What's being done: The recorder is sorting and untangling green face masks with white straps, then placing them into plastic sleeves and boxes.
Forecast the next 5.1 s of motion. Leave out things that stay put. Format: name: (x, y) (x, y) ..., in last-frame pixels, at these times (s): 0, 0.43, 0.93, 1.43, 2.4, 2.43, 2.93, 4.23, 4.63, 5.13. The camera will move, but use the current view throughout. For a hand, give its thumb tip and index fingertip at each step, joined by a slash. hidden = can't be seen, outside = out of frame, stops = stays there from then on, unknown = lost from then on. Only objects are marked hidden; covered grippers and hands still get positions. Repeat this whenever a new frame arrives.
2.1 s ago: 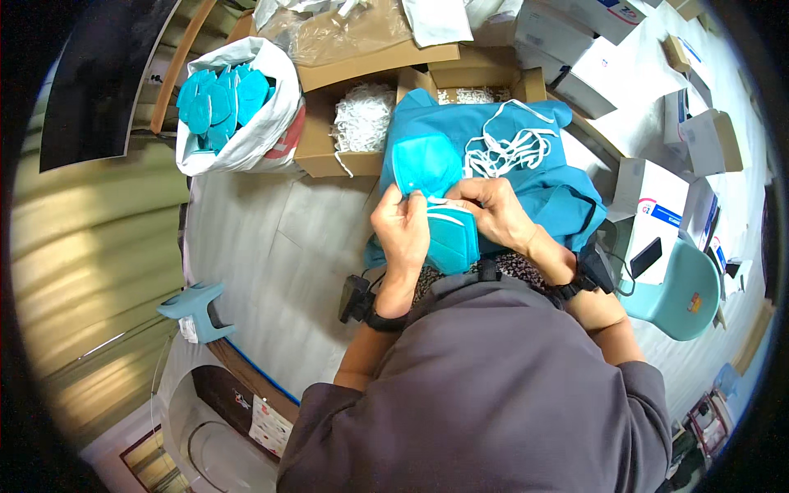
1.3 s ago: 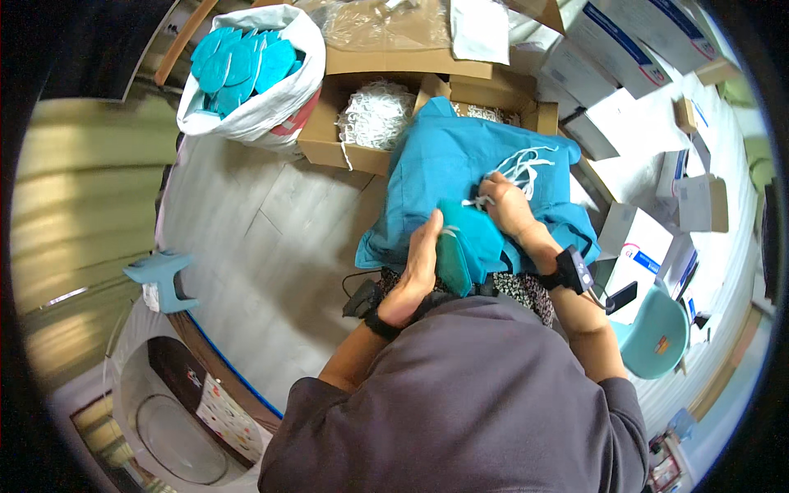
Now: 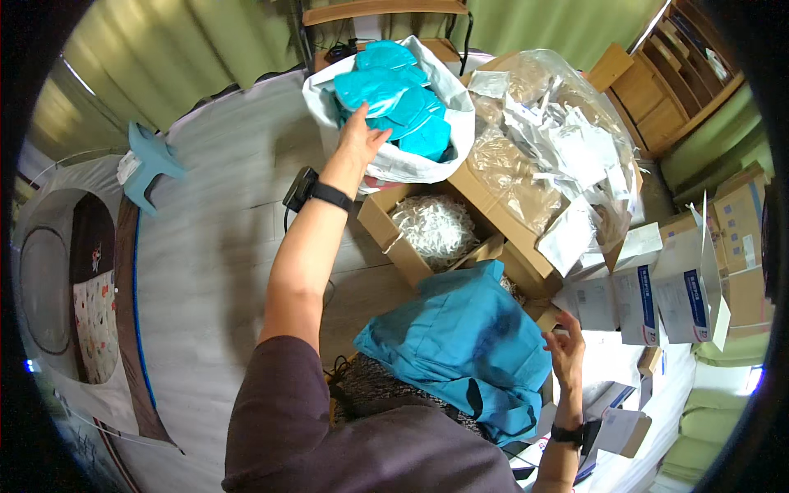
bunch of white printed mask sleeves: hidden hidden (635, 293) (636, 259) (567, 357) (564, 359) (463, 357) (469, 363) (467, 355) (468, 375)
left hand: (366, 105)/(371, 115) (478, 297)/(482, 285) (475, 320)/(485, 302) (478, 320)/(487, 302) (550, 394)/(586, 373) (547, 388)/(578, 368) (449, 341)/(456, 300) (492, 383)/(489, 381) (497, 344)/(505, 332) (503, 362)/(501, 353)
right hand: (547, 334)/(564, 311) (684, 315)/(680, 318) (692, 265)/(689, 268) (680, 262)/(682, 266) (582, 357)/(568, 354) (588, 358)/(564, 357) (482, 377)/(502, 363) (506, 360)/(508, 365) (506, 335)/(509, 338) (516, 353)/(513, 360)

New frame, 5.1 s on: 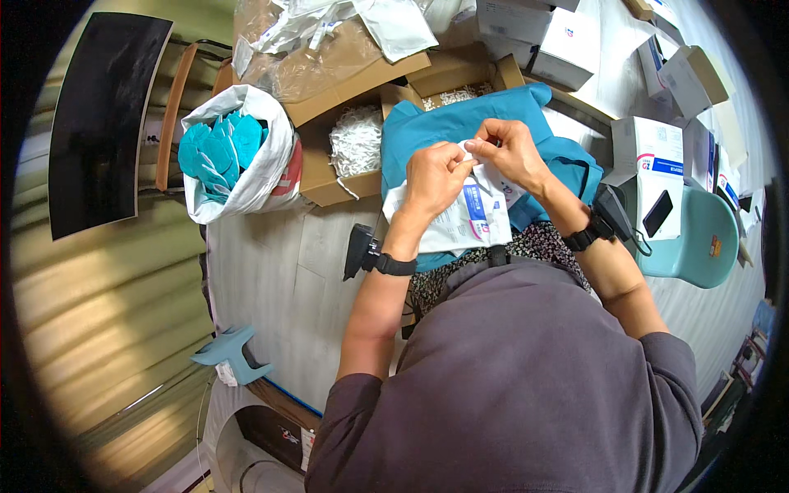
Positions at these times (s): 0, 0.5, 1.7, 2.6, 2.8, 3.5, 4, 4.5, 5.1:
bunch of white printed mask sleeves: (459, 210) (456, 203) (474, 254) (438, 213) (438, 205) (472, 176) (510, 154) (534, 130) (607, 101)
torn white wrapper strips: hidden (516, 200) (506, 192) (493, 133) stops
left hand: (472, 164)/(458, 162) (471, 200)/(461, 210) (488, 222)/(482, 225) (432, 193)/(429, 174) (429, 185)/(436, 174) (393, 148)/(429, 147) (439, 158)/(462, 148) (485, 172)/(471, 150) (446, 175)/(443, 174)
right hand: (468, 146)/(479, 151) (490, 159)/(497, 158) (490, 141)/(503, 146) (482, 246)/(450, 185) (482, 245)/(443, 197) (520, 176)/(519, 161) (575, 145)/(567, 133) (589, 146)/(579, 129) (640, 135)/(632, 118)

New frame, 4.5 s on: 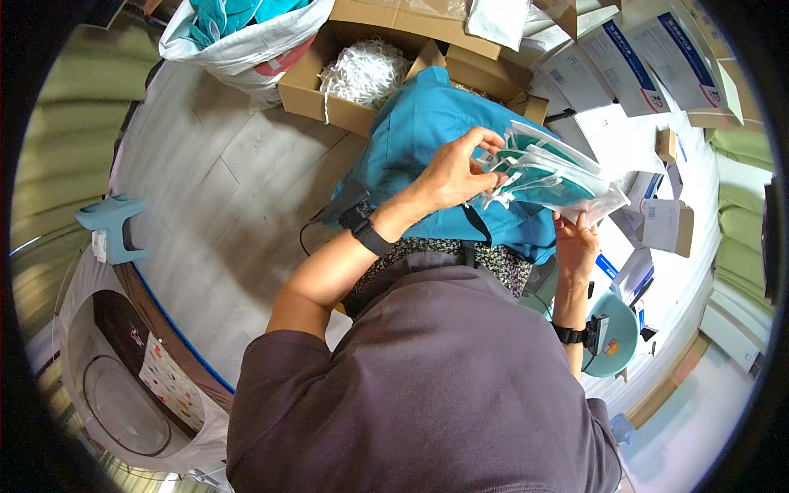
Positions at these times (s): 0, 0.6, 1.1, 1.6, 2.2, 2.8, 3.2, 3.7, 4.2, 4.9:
bunch of white printed mask sleeves: (557, 175) (614, 195) (601, 196) (628, 202) (588, 192) (550, 115) outside outside outside outside
stack of empty white sleeves: (499, 21) (499, 21) (499, 21) (499, 21) (499, 21) (499, 21) (499, 21) outside outside hidden
teal mask with white straps: hidden hidden hidden (501, 138) (470, 158) (443, 176) stops
left hand: (500, 179)/(499, 153) (447, 156)/(445, 153) (529, 165)/(535, 151) (480, 139)/(482, 129) (542, 162)/(539, 153) (514, 111)/(514, 92) (477, 5)/(468, 0) outside (436, 4)/outside outside
right hand: (585, 216)/(583, 198) (622, 234)/(623, 219) (613, 229)/(611, 213) (624, 235)/(621, 224) (603, 214)/(596, 196) (582, 156)/(575, 146) (554, 165)/(546, 159) (546, 169)/(540, 165) (541, 169)/(537, 168) (534, 170)/(533, 164)

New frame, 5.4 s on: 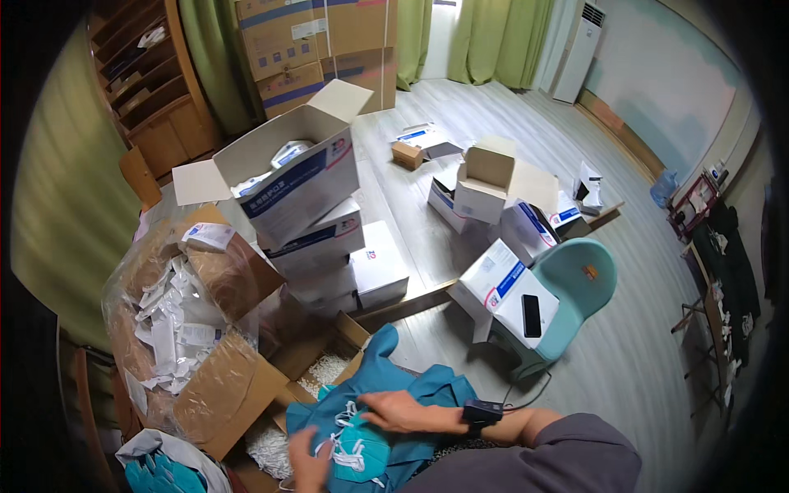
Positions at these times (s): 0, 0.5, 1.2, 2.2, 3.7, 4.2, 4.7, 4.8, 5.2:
teal mask with white straps: (362, 454) (379, 464) (402, 425) (404, 410) (432, 441) (428, 437) (445, 447) (446, 449) (458, 450)
left hand: (320, 442)/(310, 433) (361, 474)/(356, 475) (394, 467)/(374, 454) (407, 435)/(401, 432) (410, 464)/(420, 474) (421, 474)/(431, 478) (420, 461)/(432, 475) (419, 471)/(429, 485) (421, 489)/outside
right hand: (367, 419)/(363, 400) (387, 432)/(375, 420) (408, 404)/(405, 398) (414, 400)/(412, 390) (430, 400)/(427, 383) (425, 478)/(441, 460) (425, 443)/(450, 437) (443, 417)/(458, 415) (466, 379)/(484, 386)

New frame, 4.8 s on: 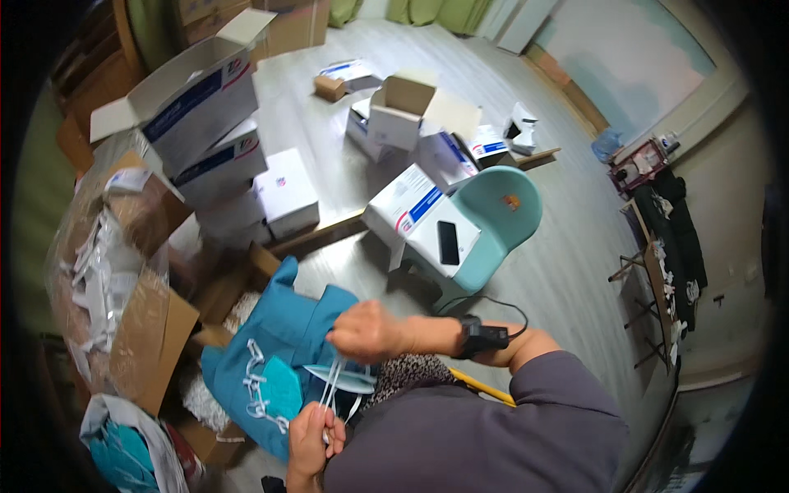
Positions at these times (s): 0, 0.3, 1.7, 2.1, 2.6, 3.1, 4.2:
teal mask with white straps: (341, 377) (355, 378) (308, 384) (304, 387) (321, 394) stops
teal mask with white straps: (279, 386) (279, 386) (279, 386) (279, 386) (280, 391) (239, 367) (282, 331)
left hand: (318, 403)/(332, 422) (323, 425)/(333, 443) (309, 409)/(310, 396) (279, 409)/(292, 404) (281, 406)/(274, 402) (257, 392)/(249, 388) (306, 370)/(304, 366)
right hand: (335, 341)/(351, 338) (356, 296)/(375, 304) (324, 397)/(341, 390) (317, 410)/(329, 403) (272, 377)/(274, 366) (253, 371)/(243, 347) (271, 305)/(269, 299)

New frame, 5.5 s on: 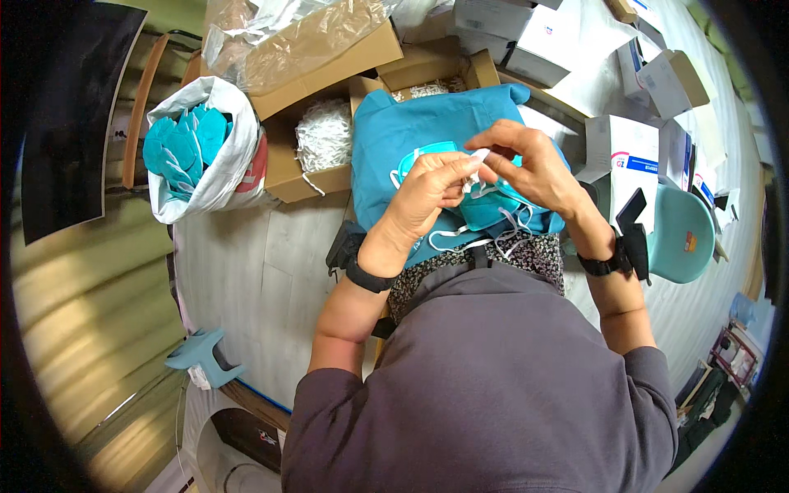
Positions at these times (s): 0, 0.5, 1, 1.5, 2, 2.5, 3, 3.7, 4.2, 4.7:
teal mask with white straps: (496, 185) (455, 159) (495, 181) (464, 176) (466, 174) (457, 163) (478, 201) stops
teal mask with white straps: (423, 160) (423, 160) (423, 160) (423, 160) (423, 160) (423, 160) (410, 154) (458, 122) (471, 106) (497, 124)
left hand: (472, 158)/(486, 179) (511, 203)/(500, 231) (470, 256)/(456, 280) (479, 199)/(503, 215) (471, 185)/(492, 192) (419, 174)/(432, 171) (408, 149)/(402, 149) (408, 123)/(410, 120) (493, 170)/(479, 179) (415, 198)/(434, 210)
right hand: (486, 161)/(477, 148) (534, 144)/(528, 154) (607, 119)/(602, 118) (531, 120)/(522, 133) (532, 123)/(519, 134) (523, 176)/(506, 178) (510, 251)/(493, 236) (520, 103)/(519, 94) (527, 79)/(524, 79) (553, 102)/(546, 105)

